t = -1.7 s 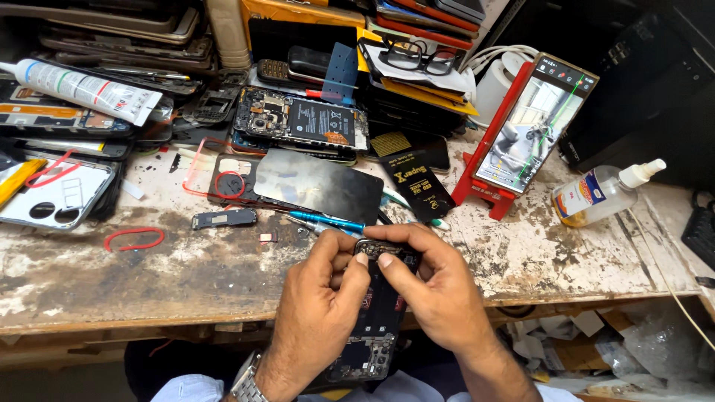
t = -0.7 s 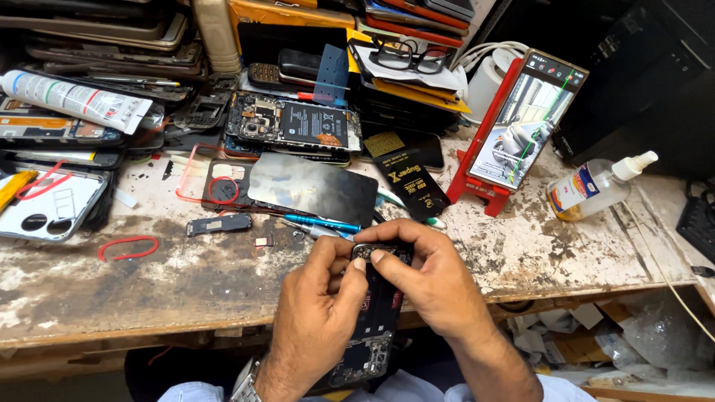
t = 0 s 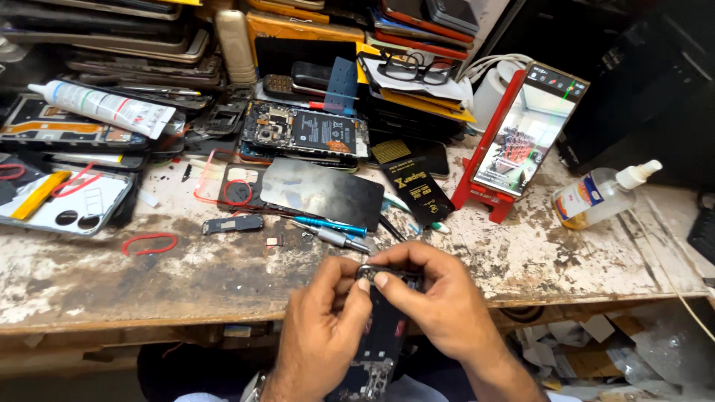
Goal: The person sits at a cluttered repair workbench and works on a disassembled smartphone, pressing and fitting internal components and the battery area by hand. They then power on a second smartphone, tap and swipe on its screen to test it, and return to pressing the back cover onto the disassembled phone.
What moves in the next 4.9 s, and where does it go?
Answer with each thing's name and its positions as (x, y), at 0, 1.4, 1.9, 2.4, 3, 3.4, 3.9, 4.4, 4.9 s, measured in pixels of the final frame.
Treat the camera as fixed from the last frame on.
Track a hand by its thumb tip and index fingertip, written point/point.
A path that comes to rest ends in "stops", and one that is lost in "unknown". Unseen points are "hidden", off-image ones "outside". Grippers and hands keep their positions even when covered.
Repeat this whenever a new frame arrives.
smartphone with exposed back: (378, 337) (332, 316) (337, 322) (335, 333) (346, 315) (329, 294) (314, 289) (315, 292) (255, 290)
left hand: (363, 284)/(367, 278) (302, 261)/(297, 261) (304, 274)/(295, 265) (290, 317)/(286, 290) (293, 332)/(313, 295) (287, 318)/(312, 282) (257, 322)/(287, 280) (258, 327)/(285, 283) (191, 333)/(233, 280)
right hand: (379, 277)/(371, 264) (357, 342)/(353, 313) (336, 363)/(327, 322) (342, 360)/(349, 318) (369, 305)/(370, 291) (376, 266)/(381, 256) (320, 365)/(318, 282) (316, 345)/(323, 261) (363, 308)/(352, 286)

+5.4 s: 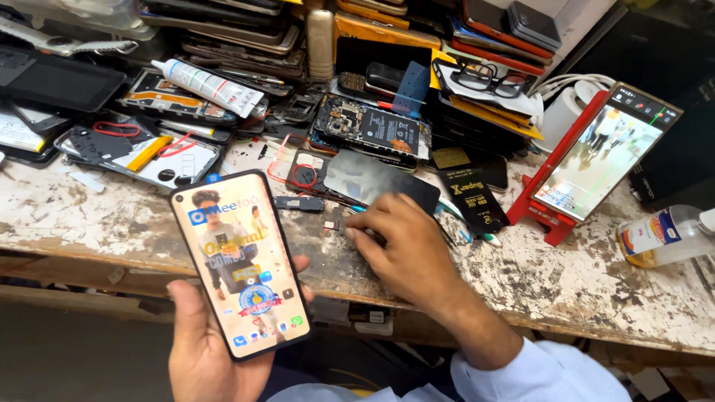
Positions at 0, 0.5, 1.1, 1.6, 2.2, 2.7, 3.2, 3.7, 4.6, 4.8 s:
smartphone with exposed back: (241, 265) (254, 254) (243, 249) (297, 248) (310, 235) (336, 222) (333, 222) (304, 232) (309, 230) (282, 224)
small SIM card tray: (332, 224) (330, 226) hidden hidden hidden (370, 240) (369, 238) (349, 256) (357, 263) (406, 245)
left hand: (168, 284)/(247, 230) (197, 272)/(242, 244) (245, 275)/(178, 233) (297, 267)/(309, 262) (320, 258)/(325, 254) (354, 246)/(362, 244) (357, 246)/(363, 244) (325, 265)/(326, 252) (320, 258)/(306, 215) (252, 214)/(271, 189)
right hand: (352, 236)/(350, 225) (338, 231)/(340, 223) (337, 239)/(341, 230) (348, 273)/(337, 260) (361, 278)/(358, 257) (372, 253)/(387, 242) (378, 243)/(373, 225) (365, 261)/(358, 249) (377, 264)/(372, 250) (402, 256)/(398, 241)

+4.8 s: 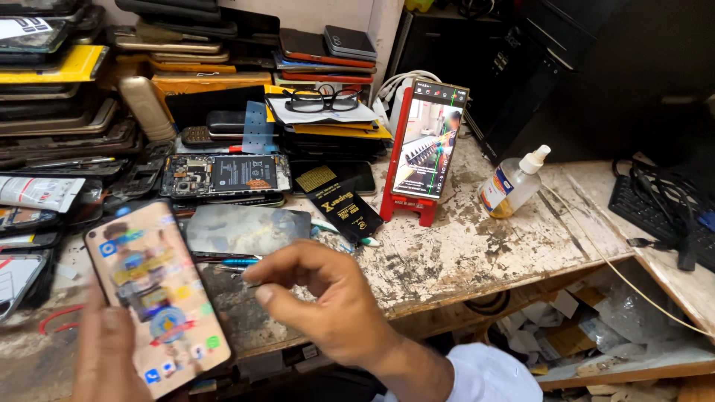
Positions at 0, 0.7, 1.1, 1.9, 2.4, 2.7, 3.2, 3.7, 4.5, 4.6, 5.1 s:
smartphone with exposed back: (158, 299) (120, 303) (114, 311) (67, 322) (102, 318) (130, 312) (190, 270) (217, 284) stops
small SIM card tray: (250, 285) (256, 316) (201, 322) (195, 341) (206, 354) hidden hidden hidden hidden hidden hidden
left hand: (108, 304)/(135, 266) (19, 333)/(108, 257) (27, 330)/(110, 264) (10, 378)/(108, 267) (28, 365)/(139, 270) (81, 350)/(161, 274) (100, 297)/(225, 249) (148, 292)/(247, 263) (154, 288)/(247, 261) stops
right hand: (264, 293)/(255, 280) (264, 317)/(278, 303) (212, 321)/(235, 312) (204, 339)/(229, 325) (222, 349)/(221, 337) (225, 355)/(240, 331) (323, 283)/(332, 269) (327, 292)/(333, 280) (324, 288)/(326, 282) stops

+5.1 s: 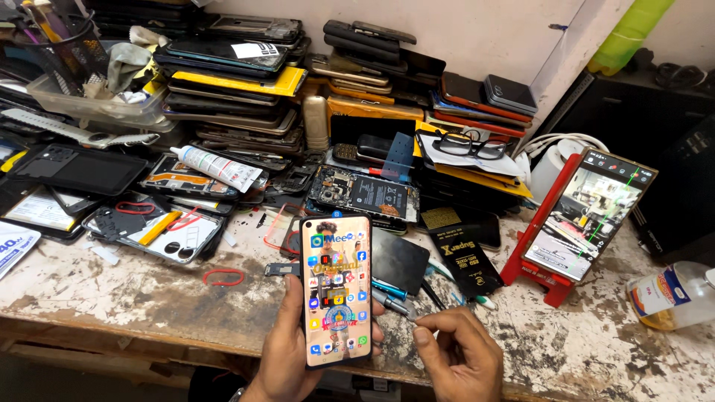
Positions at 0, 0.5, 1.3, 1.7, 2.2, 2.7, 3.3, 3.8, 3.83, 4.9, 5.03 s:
smartphone with exposed back: (336, 291) (336, 291) (342, 283) (339, 281) (337, 283) (312, 287) (332, 277) stops
left hand: (287, 277)/(361, 280) (288, 277)/(362, 280) (297, 270)/(364, 268) (294, 267)/(362, 266) (293, 268)/(360, 270) (272, 267)/(336, 265) (286, 265)/(357, 265) (301, 274)/(344, 245) (302, 276)/(344, 245) (311, 283)/(337, 247) (310, 282)/(339, 247)
right hand: (420, 330)/(420, 322) (420, 330)/(419, 323) (418, 322)/(420, 318) (417, 319)/(419, 316) (414, 323)/(417, 317) (402, 336)/(406, 330) (406, 332)/(413, 328) (351, 358)/(363, 338) (352, 355)/(365, 337) (359, 353)/(377, 342) (359, 358)/(381, 345)

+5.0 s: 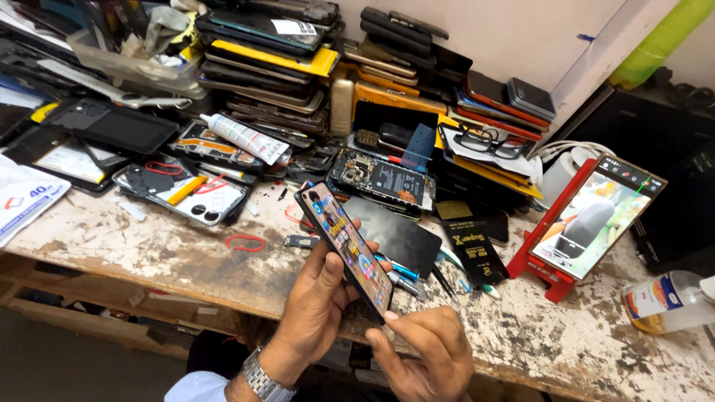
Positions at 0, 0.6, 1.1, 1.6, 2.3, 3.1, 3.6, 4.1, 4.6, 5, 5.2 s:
smartphone with exposed back: (345, 251) (308, 253) (299, 248) (298, 251) (297, 247) (341, 263) (344, 263) (342, 266) (341, 258) stops
left hand: (329, 254)/(355, 227) (273, 237)/(323, 215) (270, 227)/(327, 221) (268, 229)/(327, 224) (294, 237)/(346, 232) (304, 245)/(373, 243) (304, 249)/(368, 243) (302, 254)/(366, 250) (301, 247)/(368, 244) stops
right hand: (369, 330)/(393, 318) (394, 323)/(404, 309) (395, 317)/(401, 311) (395, 317)/(399, 312) (390, 324)/(394, 322) (415, 330)/(417, 323) (345, 364)/(372, 293) (365, 376)/(381, 295) outside/(380, 337) outside/(353, 332) (363, 360)/(384, 316)

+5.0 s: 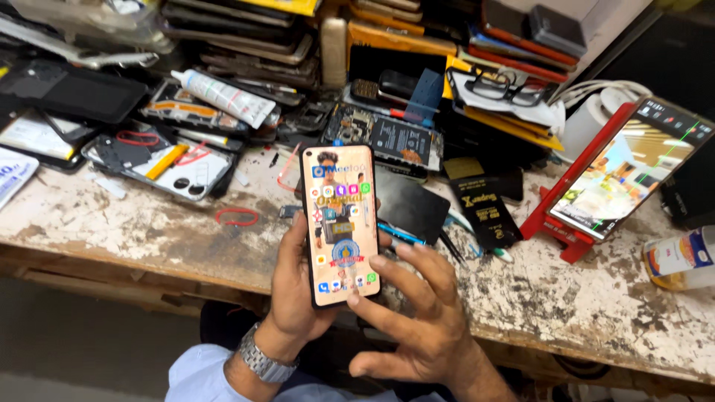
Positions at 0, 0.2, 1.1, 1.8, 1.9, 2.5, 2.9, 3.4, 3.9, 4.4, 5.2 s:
smartphone with exposed back: (341, 226) (339, 225) (340, 226) (284, 242) (273, 242) (204, 251) (202, 256) (203, 261) (280, 243) (269, 248) (234, 254)
black phone speaker module: (290, 211) (290, 211) (290, 211) (290, 211) (290, 211) (290, 211) (290, 211) (292, 193) (322, 214) (311, 221) (285, 216)
left hand: (295, 214)/(364, 206) (295, 213)/(369, 204) (294, 211)/(370, 197) (269, 237)/(291, 197) (243, 236)/(284, 196) (154, 235)/(228, 198) (147, 242)/(227, 205) (149, 247)/(230, 209) (267, 214)/(318, 202) (258, 222)/(306, 202) (212, 230)/(260, 200)
right hand: (350, 371)/(355, 301) (367, 328)/(388, 284) (393, 288)/(373, 257) (338, 321)/(327, 277) (317, 327)/(309, 283) (367, 249)/(367, 232) (323, 225)/(328, 204) (338, 199)/(341, 195) (346, 211)/(340, 210) (330, 222)/(322, 215) (318, 227)/(314, 219)

